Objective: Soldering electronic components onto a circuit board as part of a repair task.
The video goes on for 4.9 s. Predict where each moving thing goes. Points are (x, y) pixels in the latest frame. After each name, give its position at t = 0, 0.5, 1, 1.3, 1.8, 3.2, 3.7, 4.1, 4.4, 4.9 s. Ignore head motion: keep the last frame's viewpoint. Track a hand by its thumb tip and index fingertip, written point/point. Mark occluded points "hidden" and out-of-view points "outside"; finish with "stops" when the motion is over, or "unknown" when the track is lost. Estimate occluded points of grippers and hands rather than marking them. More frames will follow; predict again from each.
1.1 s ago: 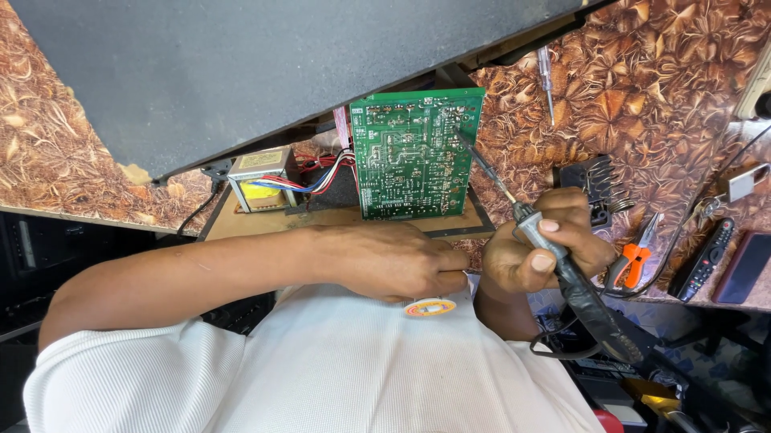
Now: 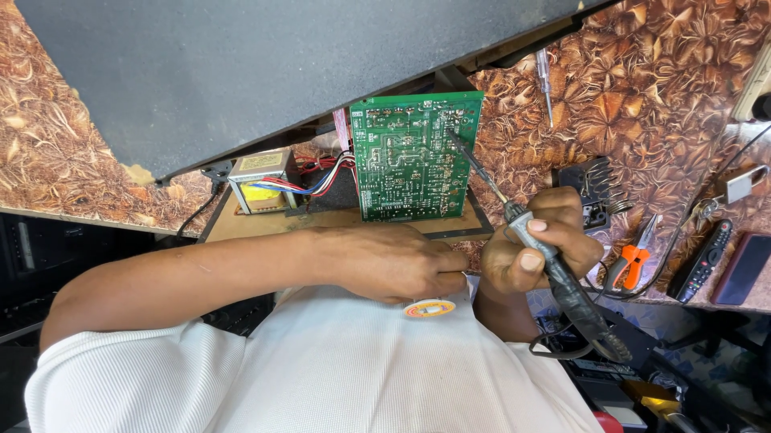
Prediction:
right hand: (527, 254)/(529, 230) (524, 255)/(528, 229) (533, 259)/(543, 237) (530, 257)/(538, 237) (528, 255)/(532, 232) (534, 257)/(544, 237) (538, 260)/(533, 236) (545, 259)/(538, 234) stops

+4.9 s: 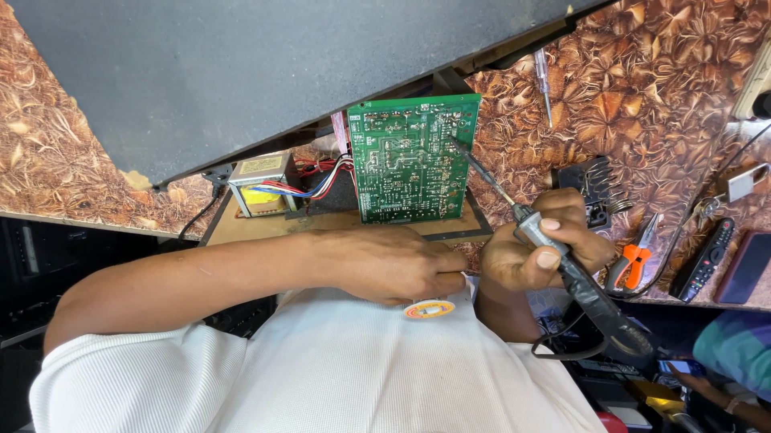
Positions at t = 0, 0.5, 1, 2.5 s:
black-handled soldering iron: (551, 245) (554, 248) (639, 270) (606, 271)
solder wire spool with yellow label: (429, 309) (430, 309) (431, 288) (432, 243)
left hand: (444, 293)/(449, 290) (445, 292)/(446, 293) (434, 276)/(434, 270) (457, 256)/(454, 243)
right hand: (545, 256)/(538, 233) (554, 260)/(547, 237) (674, 279)/(654, 268) (633, 268)/(608, 261)

